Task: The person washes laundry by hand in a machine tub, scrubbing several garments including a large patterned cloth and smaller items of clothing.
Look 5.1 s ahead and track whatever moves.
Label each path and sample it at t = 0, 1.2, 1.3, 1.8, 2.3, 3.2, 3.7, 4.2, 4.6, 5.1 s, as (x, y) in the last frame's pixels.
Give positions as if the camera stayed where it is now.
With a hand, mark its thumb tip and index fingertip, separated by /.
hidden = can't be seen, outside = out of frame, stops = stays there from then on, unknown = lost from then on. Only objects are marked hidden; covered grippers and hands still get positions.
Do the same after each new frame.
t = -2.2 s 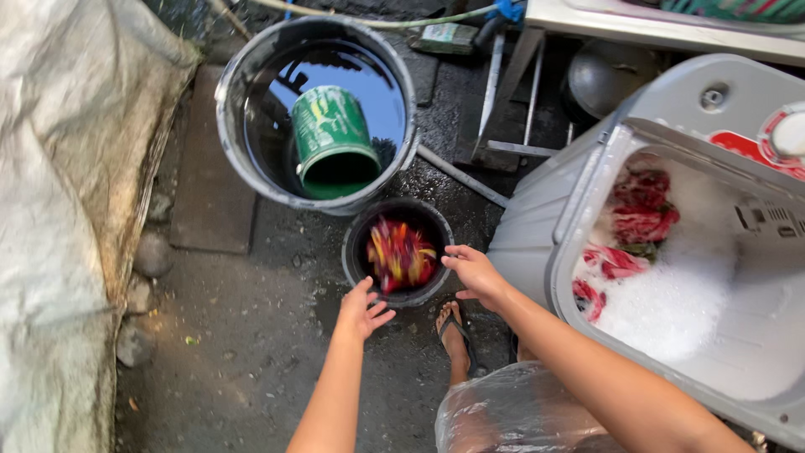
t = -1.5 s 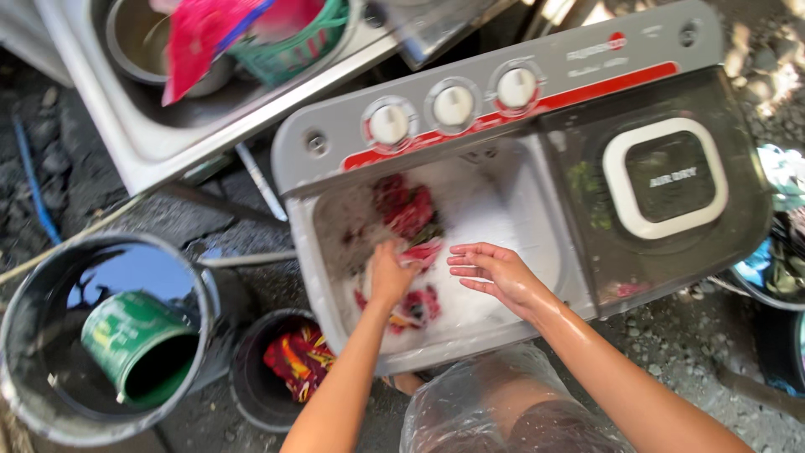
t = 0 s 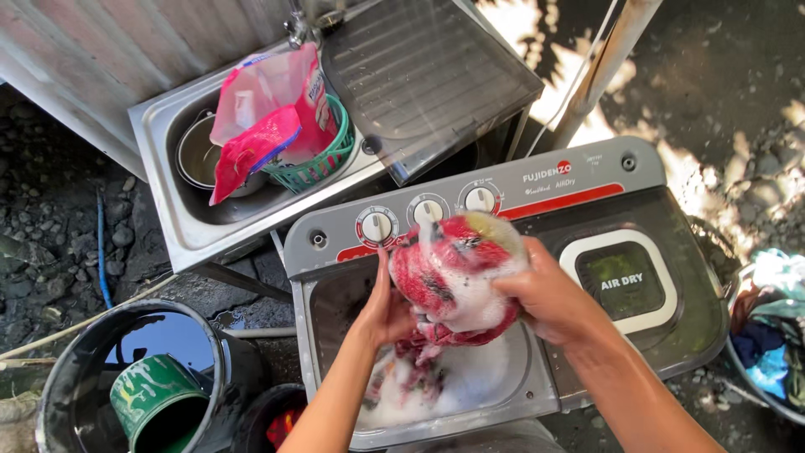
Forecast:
red and black floral cloth: (453, 279) (403, 361) (397, 350) (449, 326) (467, 337) (476, 320) (452, 304) (454, 350) (469, 325) (463, 306)
left hand: (378, 257)/(432, 279) (359, 385)/(363, 363) (344, 371)/(345, 348) (460, 302)/(459, 268) (375, 356)/(364, 367) (348, 312)/(346, 315) (342, 278)/(351, 278) (450, 373)/(440, 366) (392, 341)/(385, 346) (306, 216)/(314, 222)
right hand: (488, 287)/(473, 246) (422, 343)/(431, 330) (423, 319)/(436, 310) (475, 239)/(466, 239) (594, 230)/(590, 233) (671, 229)/(649, 219) (610, 251)/(598, 244) (509, 323)/(504, 335) (610, 253)/(609, 259) (654, 214)/(661, 209)

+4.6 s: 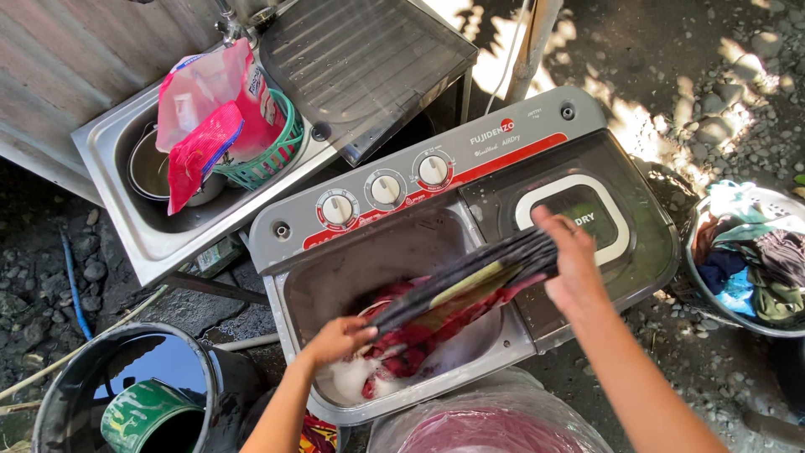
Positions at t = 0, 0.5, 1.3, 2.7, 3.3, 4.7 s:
red and black floral cloth: (438, 305) (410, 283) (398, 312) (417, 308) (424, 320) (446, 312)
left hand: (373, 335)/(368, 341) (246, 224)/(256, 228) (391, 344)/(395, 334) (311, 245)/(314, 250) (351, 307)/(346, 324) (427, 385)/(413, 358)
right hand: (546, 213)/(548, 218) (569, 169)/(575, 164) (435, 355)/(441, 313) (523, 292)/(524, 275) (498, 287)/(487, 268) (514, 251)/(503, 244)

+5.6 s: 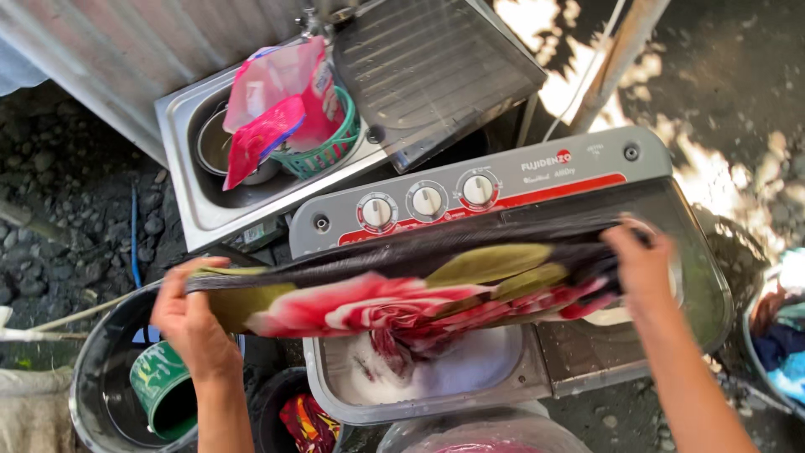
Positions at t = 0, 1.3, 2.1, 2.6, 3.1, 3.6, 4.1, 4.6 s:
red and black floral cloth: (409, 292) (408, 328) (373, 337) (379, 335) (403, 326) (446, 312) (465, 303) (425, 331)
left hand: (201, 274)/(218, 265) (278, 266)/(286, 273) (333, 277)/(333, 282) (364, 278)/(367, 282) (351, 273)/(351, 280) (425, 284)/(420, 284) (367, 292)/(368, 292) (428, 304)/(433, 286)
right hand: (613, 227)/(622, 219) (510, 270)/(525, 285) (376, 337)/(391, 308) (370, 344)/(379, 330) (456, 287)/(456, 288) (538, 268)/(524, 268) (618, 240)/(609, 243) (447, 316)/(426, 283)

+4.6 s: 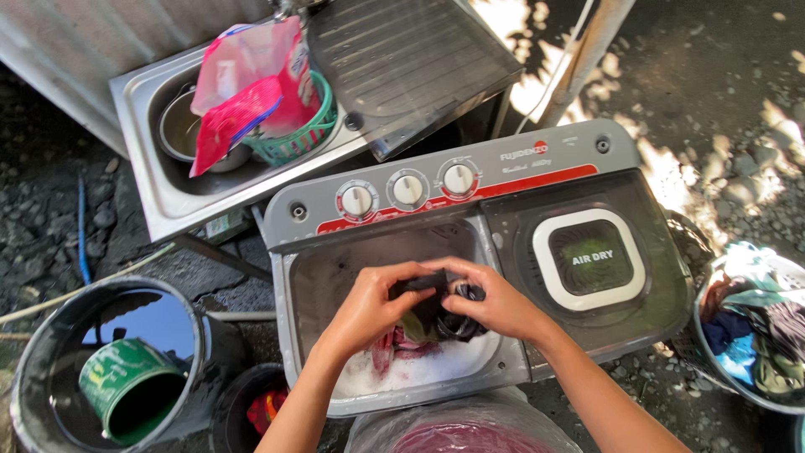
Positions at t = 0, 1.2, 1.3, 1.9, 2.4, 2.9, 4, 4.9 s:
red and black floral cloth: (425, 321) (546, 272) (539, 270) (461, 281) (601, 257) (440, 234) (402, 282) (359, 246)
left hand: (429, 293)/(432, 275) (405, 318)/(410, 302) (375, 289)/(380, 276) (473, 315)/(473, 237) (421, 297)/(418, 289) (306, 231)/(296, 234) (295, 261)/(341, 234) (413, 249)/(421, 257)
right hand: (446, 305)/(424, 272) (751, 194)/(689, 194) (765, 201)/(704, 202) (479, 290)/(483, 266) (726, 204)/(684, 209) (595, 184)/(572, 178) (435, 279)/(439, 230) (397, 287)/(394, 194)

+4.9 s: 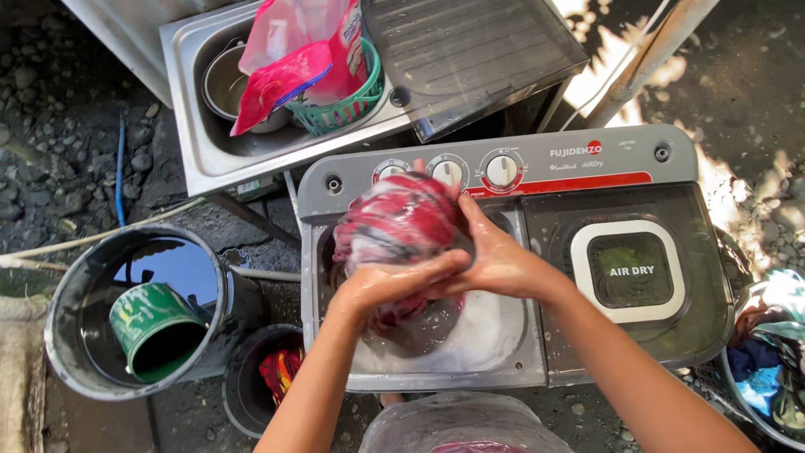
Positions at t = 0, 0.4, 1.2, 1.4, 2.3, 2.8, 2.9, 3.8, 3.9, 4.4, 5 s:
red and black floral cloth: (400, 239) (420, 250) (420, 208) (404, 226) (405, 250) (418, 262) (413, 255) (430, 281) (429, 288) (437, 293) (410, 204)
left hand: (458, 250)/(461, 258) (353, 244)/(418, 220) (415, 79)/(427, 69) (397, 132)/(410, 118) (427, 247)/(407, 209) (439, 291)/(444, 288) (435, 286)/(441, 281) (452, 298)/(450, 283) (449, 320)/(450, 311) (462, 326)/(460, 323) (429, 207)/(427, 217)
right hand: (436, 288)/(443, 189) (417, 265)/(430, 216) (395, 203)/(443, 109) (389, 252)/(430, 146) (402, 263)/(402, 209) (413, 248)/(403, 235) (410, 248)/(399, 235) (412, 273)/(412, 270) (417, 281)/(418, 277) (422, 275)/(441, 270) (437, 245)/(416, 258)

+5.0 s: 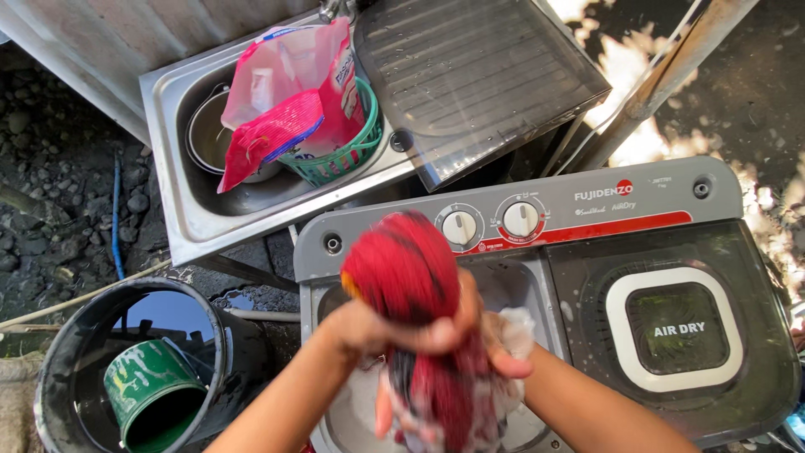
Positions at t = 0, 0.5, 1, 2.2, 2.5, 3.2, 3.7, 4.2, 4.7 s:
red and black floral cloth: (421, 321) (435, 292) (476, 284) (412, 287) (401, 222) (378, 254) (515, 325) (408, 254) (413, 247)
left hand: (451, 350)/(447, 342) (467, 265)/(457, 259) (467, 371)/(414, 308) (481, 406)/(478, 384) (468, 332)/(474, 313) (434, 262)/(402, 253) (471, 365)/(413, 324) (457, 379)/(473, 354) (418, 338)/(438, 302)
right hand: (461, 371)/(435, 387) (416, 315)/(427, 297) (450, 281)/(453, 277) (469, 348)/(422, 366) (484, 350)/(449, 368) (420, 299)/(425, 292) (444, 338)/(459, 310) (403, 369)/(400, 305) (444, 331)/(366, 316)

